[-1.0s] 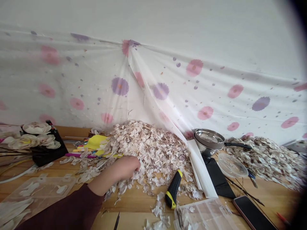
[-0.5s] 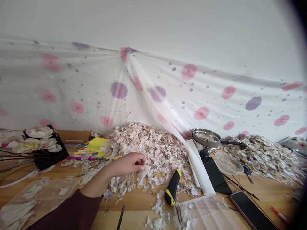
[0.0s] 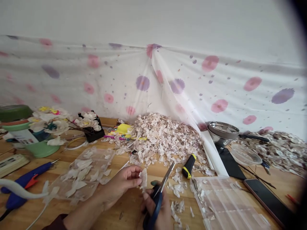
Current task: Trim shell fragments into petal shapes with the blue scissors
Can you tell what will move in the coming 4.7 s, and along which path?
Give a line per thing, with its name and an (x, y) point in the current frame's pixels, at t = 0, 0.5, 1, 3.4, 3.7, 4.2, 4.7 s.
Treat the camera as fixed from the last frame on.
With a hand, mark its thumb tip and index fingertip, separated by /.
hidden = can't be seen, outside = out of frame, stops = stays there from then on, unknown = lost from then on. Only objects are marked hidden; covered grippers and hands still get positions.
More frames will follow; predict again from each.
blue-handled scissors: (159, 192) (158, 195) (155, 197) (152, 199) (161, 196) stops
long pale shell fragment: (143, 179) (134, 208) (135, 206) hidden hidden hidden hidden
small pale shell fragment: hidden hidden hidden hidden (149, 177) (144, 195) (144, 196)
left hand: (144, 181)/(144, 173) (130, 194)/(139, 196) (130, 191)/(140, 191) (161, 166)/(162, 167) (149, 174)/(149, 173) (145, 192)/(144, 196) (147, 194)/(144, 185)
right hand: (147, 192)/(153, 185) (142, 196)/(153, 185) (137, 204)/(149, 187) (137, 206)/(145, 190) (147, 195)/(153, 186) (148, 194)/(156, 184) (144, 198)/(154, 186)

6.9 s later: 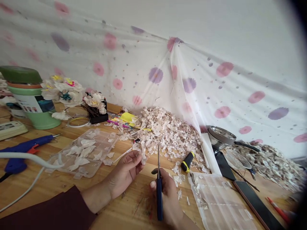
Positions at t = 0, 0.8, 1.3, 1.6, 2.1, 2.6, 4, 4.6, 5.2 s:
left hand: (144, 157)/(141, 157) (142, 159)/(138, 156) (143, 159)/(140, 157) (143, 159)/(139, 157) (141, 157)/(137, 154) (139, 156)/(137, 153) (142, 157)/(142, 154) (144, 164)/(143, 159) (145, 166)/(145, 162)

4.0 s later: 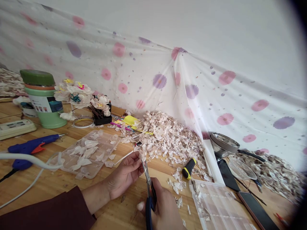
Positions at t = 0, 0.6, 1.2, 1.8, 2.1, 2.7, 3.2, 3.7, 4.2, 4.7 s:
blue-handled scissors: (149, 188) (151, 191) (151, 192) (149, 192) (149, 192) (148, 194) (147, 196) (146, 195) (149, 193) (150, 195)
small pale shell fragment: (143, 157) (145, 163) (146, 164) (142, 157) (141, 156) (139, 158) (137, 161) (136, 160) (137, 154) (138, 156)
left hand: (143, 160)/(143, 158) (146, 168)/(144, 162) (146, 169)/(147, 165) (142, 160)/(143, 160) (142, 159)/(143, 160) (140, 160)/(143, 161) (134, 166)/(141, 164) (133, 165)/(139, 163) (136, 157)/(135, 154) (136, 157)/(137, 153)
right hand: (137, 202)/(145, 193) (137, 203)/(142, 190) (140, 204)/(141, 186) (138, 200)/(139, 198) (139, 201)/(139, 197) (144, 207)/(137, 197) (142, 208)/(138, 201) (139, 207)/(135, 204) (140, 200)/(138, 195) (145, 206)/(141, 200)

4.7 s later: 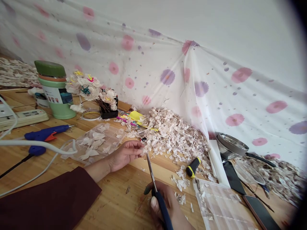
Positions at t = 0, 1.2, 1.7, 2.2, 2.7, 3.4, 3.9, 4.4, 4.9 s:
blue-handled scissors: (155, 190) (152, 190) (163, 182) (170, 178) (171, 177) (158, 184) (154, 183) (153, 183) (156, 183)
small pale shell fragment: (144, 151) (143, 157) (145, 162) (151, 180) (152, 177) (148, 156) stops
left hand: (143, 152)/(143, 148) (140, 160)/(147, 154) (146, 164)/(150, 153) (153, 183)/(156, 168) (155, 181)/(157, 164) (149, 158)/(149, 145) stops
right hand: (151, 200)/(145, 193) (148, 198)/(142, 195) (153, 180)/(153, 182) (155, 177)/(165, 169) (157, 176)/(165, 170) (148, 192)/(153, 187) (145, 198)/(151, 192) (146, 192)/(151, 192) (147, 193)/(154, 195)

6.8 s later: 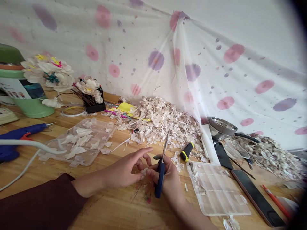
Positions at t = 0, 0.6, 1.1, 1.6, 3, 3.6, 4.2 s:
blue-handled scissors: (162, 164) (163, 166) (165, 166) (156, 171) (148, 176) stops
small pale shell fragment: (144, 172) (145, 167) (145, 168) (140, 150) (136, 145) stops
left hand: (144, 175)/(154, 150) (145, 170)/(150, 142) (147, 171)/(151, 146) (141, 149)/(141, 132) (137, 145)/(138, 128) stops
right hand: (145, 169)/(156, 158) (147, 170)/(156, 158) (149, 167)/(158, 158) (150, 174)/(147, 172) (147, 183)/(139, 176) (146, 183)/(138, 178) (145, 183)/(136, 179)

